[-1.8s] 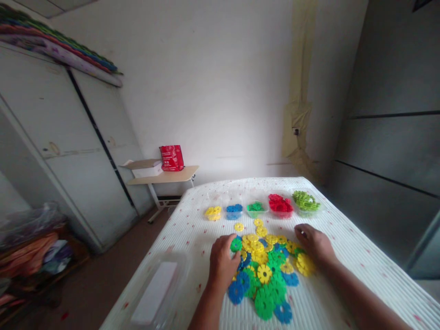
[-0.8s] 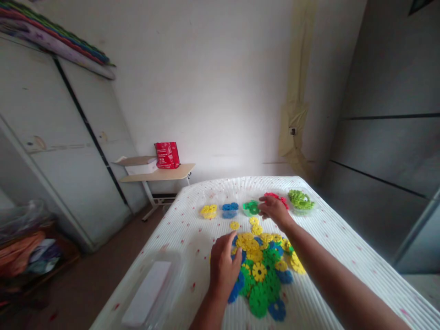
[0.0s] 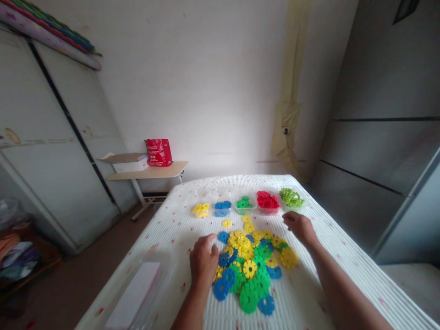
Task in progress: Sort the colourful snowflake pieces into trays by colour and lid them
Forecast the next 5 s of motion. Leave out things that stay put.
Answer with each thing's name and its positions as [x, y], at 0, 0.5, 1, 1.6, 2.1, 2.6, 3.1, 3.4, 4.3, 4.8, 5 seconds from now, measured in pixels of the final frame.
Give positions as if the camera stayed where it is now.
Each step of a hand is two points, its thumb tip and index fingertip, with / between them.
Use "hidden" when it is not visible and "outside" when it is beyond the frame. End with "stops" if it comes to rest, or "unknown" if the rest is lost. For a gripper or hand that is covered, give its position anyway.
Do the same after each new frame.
green snowflake piece: [283, 247] [287, 240] [290, 235] [291, 229] [294, 225] [284, 226] [286, 233] [278, 239] [264, 225] [247, 197] hidden
right hand: [286, 220]/[282, 220] [283, 245]/[282, 239] [291, 238]/[287, 234] [297, 235]/[289, 229] [298, 227]/[294, 229] [286, 225]/[286, 230] [289, 233]/[288, 236] [287, 242]/[277, 236] [266, 224]/[267, 223] [265, 230]/[258, 230] [271, 237]/[264, 238]

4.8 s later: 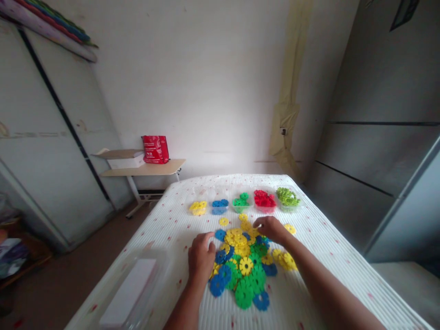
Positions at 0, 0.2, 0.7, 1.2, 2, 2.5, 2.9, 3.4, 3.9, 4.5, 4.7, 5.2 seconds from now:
green snowflake piece: hidden hidden hidden hidden [278, 243] [263, 244] [253, 241] [262, 229] [251, 239] [244, 196] [242, 198] hidden
pile of mixed snowflake pieces: [246, 263] [246, 263] [242, 252] [247, 256] stops
left hand: [209, 244]/[214, 235] [210, 244]/[215, 235] [271, 311]/[272, 272] [238, 261]/[235, 238] [232, 251]/[225, 235] [228, 246]/[228, 235] [228, 246]/[229, 238] [228, 246]/[229, 237] [227, 247]/[228, 237] [212, 246]/[217, 236] [207, 245]/[215, 237] [210, 242]/[216, 236]
right hand: [261, 229]/[255, 228] [266, 236]/[260, 237] [263, 246]/[256, 243] [278, 247]/[271, 246] [283, 248]/[278, 240] [266, 251]/[259, 241] [256, 247]/[247, 236] [260, 234]/[258, 228] [252, 241]/[254, 235] [244, 199]/[246, 194] [248, 202]/[250, 200] [275, 226]/[274, 230]

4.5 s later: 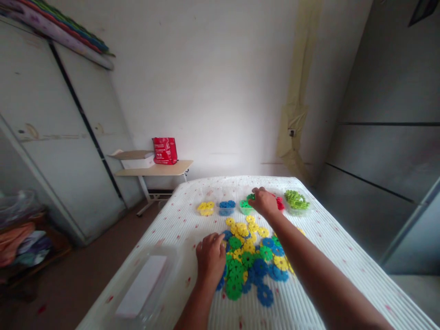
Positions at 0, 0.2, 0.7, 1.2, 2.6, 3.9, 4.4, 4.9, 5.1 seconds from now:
left hand: [219, 246]/[225, 236] [215, 246]/[222, 237] [218, 242]/[223, 237] [226, 241]/[226, 233] [232, 241]/[238, 231] [214, 233]/[217, 229] [211, 242]/[215, 237] stops
right hand: [251, 201]/[254, 195] [256, 203]/[257, 202] [283, 229]/[283, 233] [280, 232]/[280, 237] [278, 233]/[279, 240] [281, 231]/[278, 237] [262, 235]/[263, 229] [257, 228]/[254, 223] [256, 232]/[253, 225]

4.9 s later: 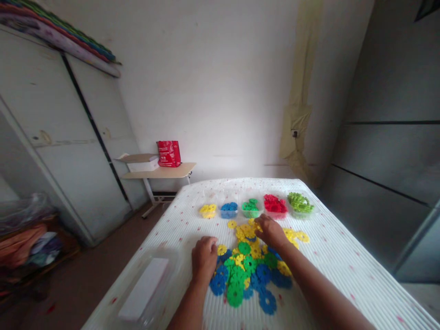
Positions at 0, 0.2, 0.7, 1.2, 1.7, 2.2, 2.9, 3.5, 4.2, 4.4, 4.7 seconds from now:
yellow snowflake piece: [258, 226] [256, 230] [255, 229] [217, 208] [209, 208] hidden hidden hidden hidden hidden hidden
blue snowflake piece: hidden hidden hidden hidden hidden [213, 258] [212, 248] [220, 253] [224, 252] [219, 237] [225, 196]
left hand: [213, 245]/[218, 241] [213, 245]/[217, 241] [212, 245]/[217, 241] [208, 244]/[214, 239] [207, 244]/[213, 239] [207, 266]/[215, 250] [212, 257]/[214, 244] [219, 260]/[221, 246] [223, 258]/[227, 244] [219, 243]/[220, 229] [226, 202]/[224, 195]
right hand: [259, 231]/[257, 225] [258, 235]/[255, 227] [258, 235]/[259, 229] [217, 209]/[219, 204] [242, 208]/[244, 212] [285, 236]/[285, 237] [280, 238]/[282, 243] stops

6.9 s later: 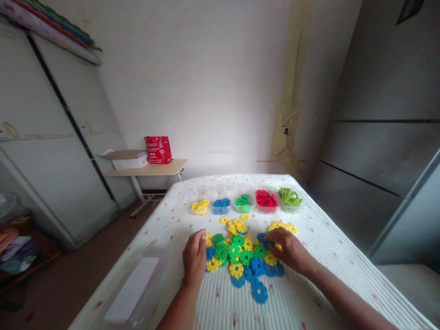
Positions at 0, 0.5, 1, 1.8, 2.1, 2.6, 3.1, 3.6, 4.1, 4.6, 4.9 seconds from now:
green snowflake piece: hidden [273, 237] [264, 243] [252, 205] [243, 198] hidden hidden hidden hidden hidden hidden
left hand: [202, 237]/[205, 231] [202, 237]/[205, 231] [202, 237]/[205, 232] [203, 236]/[205, 231] [202, 237]/[205, 232] [227, 227]/[235, 221] [232, 235]/[237, 232] [228, 241]/[233, 231] [229, 241]/[233, 233] [229, 240]/[232, 232] [225, 237]/[229, 227]
right hand: [274, 244]/[267, 242] [280, 241]/[265, 234] [270, 251]/[260, 241] [251, 211]/[250, 204] [247, 206]/[247, 199] [269, 233]/[270, 240] [269, 234]/[270, 241] stops

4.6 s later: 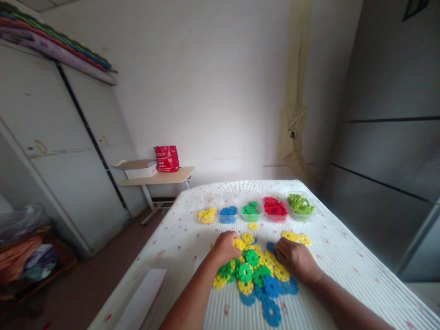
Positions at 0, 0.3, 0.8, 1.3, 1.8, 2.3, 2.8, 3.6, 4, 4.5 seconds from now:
yellow snowflake piece: [239, 244] [233, 240] [208, 202] [212, 210] [212, 210] hidden hidden hidden hidden hidden
blue snowflake piece: [271, 247] [271, 247] [271, 247] [271, 247] [271, 247] [271, 247] [288, 233] [286, 251] [282, 243] [266, 240]
left hand: [237, 251]/[240, 243] [233, 248]/[236, 238] [210, 208]/[208, 200] [206, 223]/[208, 216] [200, 244]/[206, 239] stops
right hand: [278, 248]/[279, 256] [279, 249]/[279, 256] [278, 249]/[279, 256] [279, 250]/[279, 257] [284, 244]/[282, 249] [270, 253]/[269, 244] [289, 239]/[285, 232] [293, 254]/[283, 250] [283, 247]/[278, 240] [268, 244]/[263, 237]

